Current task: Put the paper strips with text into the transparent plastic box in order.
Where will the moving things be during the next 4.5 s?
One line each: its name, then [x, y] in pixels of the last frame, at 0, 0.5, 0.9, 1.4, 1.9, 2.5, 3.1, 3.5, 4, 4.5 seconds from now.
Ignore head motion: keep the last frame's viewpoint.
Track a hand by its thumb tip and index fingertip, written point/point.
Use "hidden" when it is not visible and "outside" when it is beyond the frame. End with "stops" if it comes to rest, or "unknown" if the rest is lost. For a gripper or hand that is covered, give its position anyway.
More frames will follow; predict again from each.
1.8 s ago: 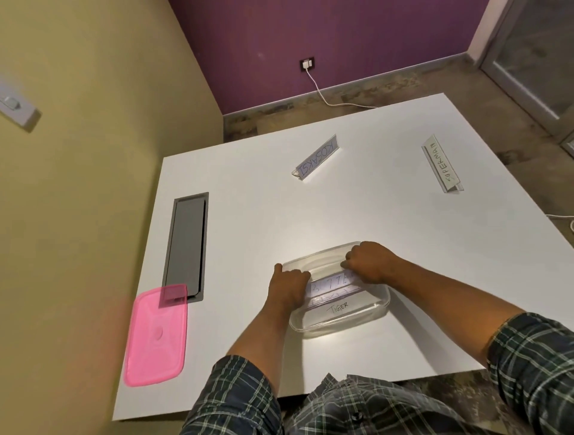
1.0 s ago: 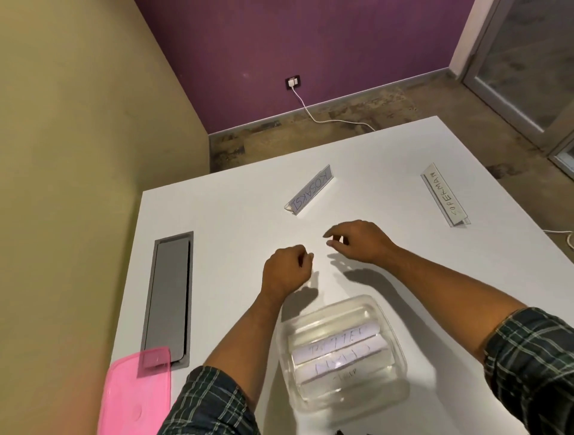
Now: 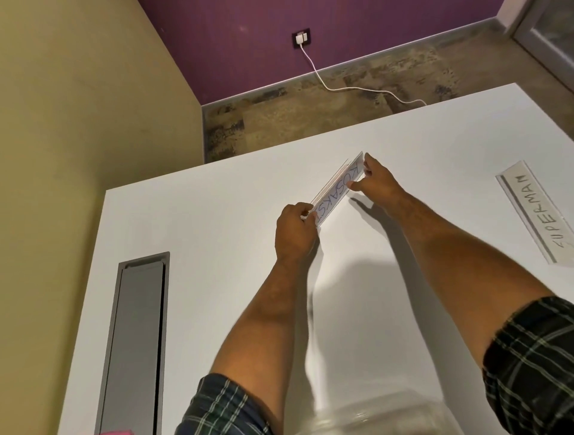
paper name strip marked KOSAKSI / ZEBRA: [338, 189] [344, 195] [352, 230] [362, 365] outside outside outside stops
left hand: [310, 214]/[311, 210] [318, 228]/[326, 223] [304, 264]/[314, 257] [292, 394]/[314, 387] outside outside outside outside outside/[568, 327] outside
right hand: [347, 185]/[366, 156] [357, 208]/[362, 176] [381, 233]/[394, 198] [431, 395]/[414, 331] outside outside outside outside/[537, 428] outside outside

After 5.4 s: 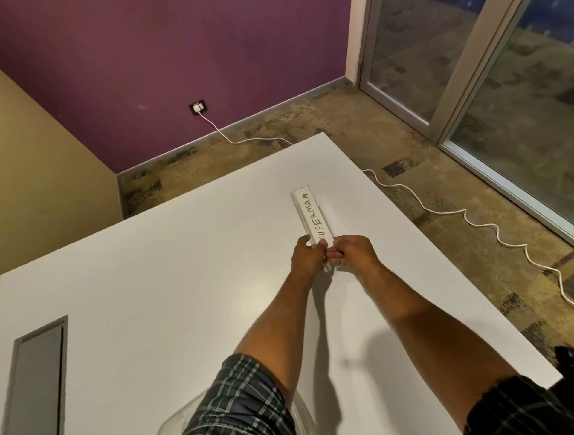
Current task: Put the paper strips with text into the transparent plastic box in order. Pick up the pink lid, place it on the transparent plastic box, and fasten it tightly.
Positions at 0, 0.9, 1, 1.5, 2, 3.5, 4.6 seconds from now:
paper name strip marked SUPERMAN: [312, 220] [230, 382] [223, 412] [232, 429] [234, 428] outside outside
left hand: [325, 242]/[314, 238] outside/[201, 402] outside/[195, 426] outside/[203, 420] outside/[205, 410] outside outside
right hand: [336, 248]/[331, 247] [260, 396]/[238, 356] [254, 420]/[236, 385] [260, 405]/[252, 399] [265, 401]/[259, 392] [219, 388]/[212, 349] outside

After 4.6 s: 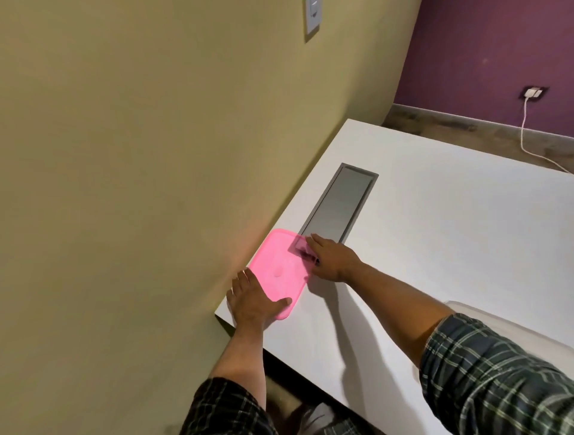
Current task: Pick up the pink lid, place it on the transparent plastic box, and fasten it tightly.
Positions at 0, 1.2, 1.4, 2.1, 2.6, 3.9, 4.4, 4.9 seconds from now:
pink plastic lid: [279, 272] [286, 265] [301, 254] [441, 255] [508, 338] [516, 371] [523, 353] [529, 355]
left hand: [290, 298]/[243, 270] [303, 303]/[258, 261] [318, 299]/[271, 253] [384, 231]/[381, 265] [464, 327]/[438, 288] [472, 357]/[453, 320] [482, 342]/[465, 285] [461, 361]/[469, 287]
right hand: [308, 264]/[306, 239] [330, 245]/[325, 243] [344, 233]/[342, 242] [524, 256]/[510, 256] outside [568, 364]/outside [573, 353]/outside [571, 358]/outside

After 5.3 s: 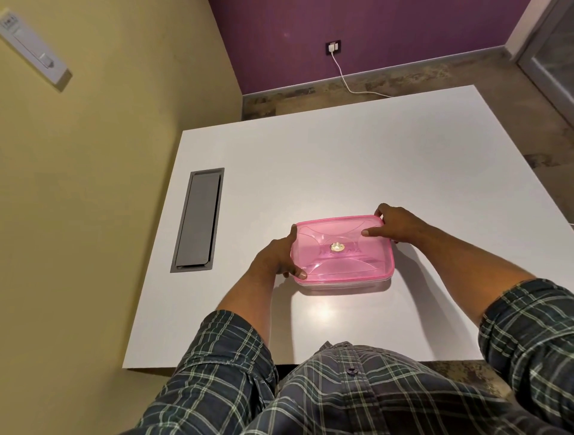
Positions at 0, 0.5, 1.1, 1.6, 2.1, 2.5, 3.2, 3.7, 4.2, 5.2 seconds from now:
left hand: [302, 279]/[297, 224] [288, 276]/[292, 225] [288, 278]/[293, 240] [287, 280]/[286, 242] [287, 277]/[288, 239] [293, 273]/[291, 235] [288, 268]/[285, 239] [286, 262]/[284, 237] [318, 272]/[297, 235] [310, 285]/[291, 227]
right hand: [364, 235]/[379, 222] [362, 236]/[377, 225] [377, 275]/[370, 213] [379, 281]/[372, 209] [378, 283]/[370, 211] [379, 282]/[365, 213] [365, 218]/[375, 222] [366, 216]/[390, 221] [333, 218]/[340, 223] [330, 215]/[335, 216]

